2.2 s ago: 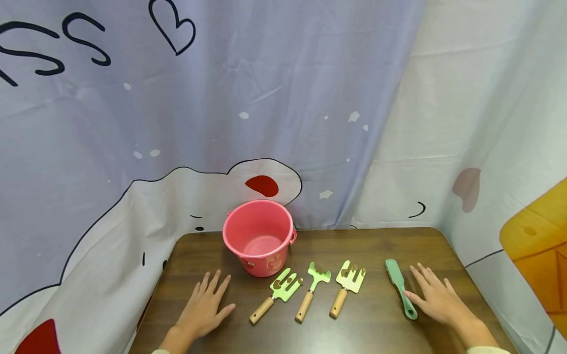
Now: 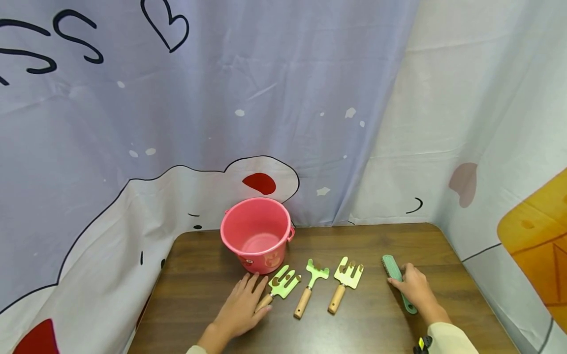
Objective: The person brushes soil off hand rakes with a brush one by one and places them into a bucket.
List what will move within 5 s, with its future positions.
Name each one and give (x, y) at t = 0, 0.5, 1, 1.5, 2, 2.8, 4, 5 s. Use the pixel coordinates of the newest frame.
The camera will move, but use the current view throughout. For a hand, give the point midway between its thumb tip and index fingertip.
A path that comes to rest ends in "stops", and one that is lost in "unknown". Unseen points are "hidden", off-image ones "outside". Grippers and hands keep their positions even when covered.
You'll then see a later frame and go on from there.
green scrub brush: (397, 279) (398, 277) (403, 273) (404, 265) (400, 260) (392, 268) (389, 279) (389, 279)
right hand: (393, 272) (395, 274) (397, 267) (400, 261) (398, 258) (389, 266) (387, 277) (386, 277)

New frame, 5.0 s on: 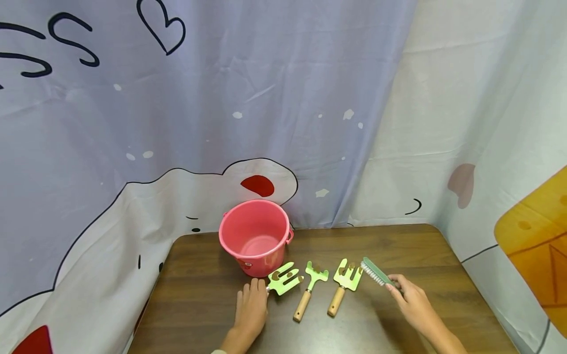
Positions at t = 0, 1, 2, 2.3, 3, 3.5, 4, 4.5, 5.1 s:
green scrub brush: (388, 281) (379, 276) (352, 270) (341, 268) (330, 268) (328, 270) (335, 269) (337, 267) (341, 266)
light green three-pronged hand rake with wooden handle: (272, 285) (279, 270) (295, 261) (296, 259) (301, 254) stops
left hand: (265, 288) (271, 273) (283, 261) (287, 258) (291, 250) stops
right hand: (386, 279) (376, 275) (351, 268) (341, 267) (328, 266) (328, 271) (334, 270) (337, 268) (342, 266)

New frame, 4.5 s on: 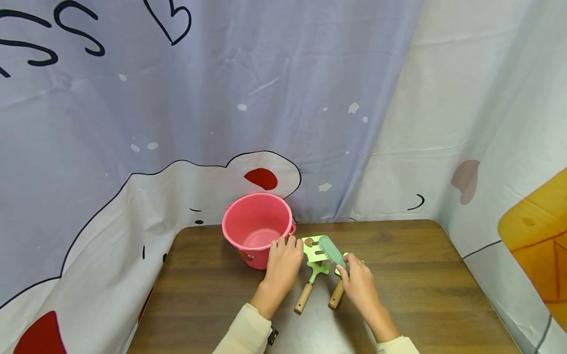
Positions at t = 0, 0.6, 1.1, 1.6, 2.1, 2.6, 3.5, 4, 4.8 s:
green scrub brush: (339, 261) (343, 260) (352, 258) (337, 263) (336, 264) (342, 263) (339, 260) (329, 266) (344, 262)
right hand: (339, 262) (344, 260) (351, 258) (336, 264) (334, 265) (342, 264) (340, 261) (328, 267) (344, 263)

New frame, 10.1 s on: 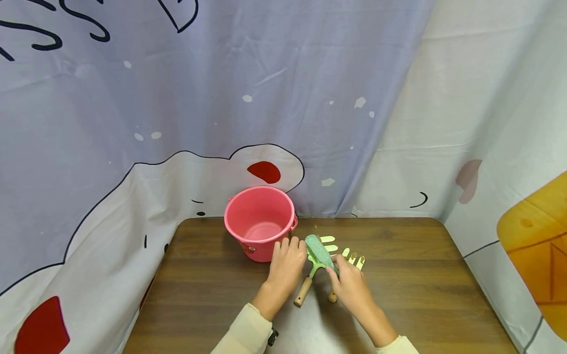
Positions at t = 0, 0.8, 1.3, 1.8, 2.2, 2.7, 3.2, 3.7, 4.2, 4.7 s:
green scrub brush: (327, 261) (339, 257) (347, 255) (352, 253) (338, 256) (343, 256) (354, 255) (344, 256) (329, 263) (342, 261)
right hand: (328, 261) (339, 259) (347, 257) (351, 255) (338, 259) (344, 259) (354, 257) (345, 259) (330, 266) (344, 265)

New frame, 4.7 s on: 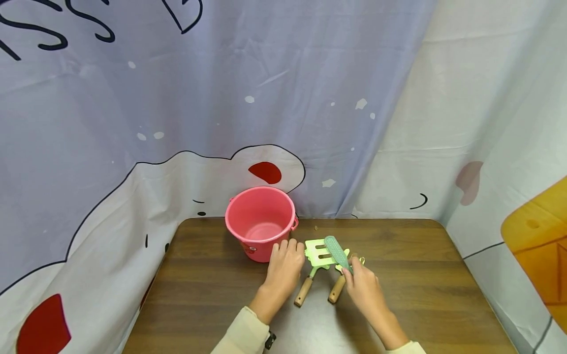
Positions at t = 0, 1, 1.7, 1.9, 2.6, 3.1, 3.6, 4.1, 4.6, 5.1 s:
green scrub brush: (343, 262) (363, 258) (359, 258) (355, 259) (331, 265) (341, 259) (348, 259) (353, 256) (335, 261) (346, 258)
right hand: (344, 265) (363, 262) (360, 263) (356, 264) (332, 267) (341, 263) (348, 263) (353, 259) (337, 265) (347, 261)

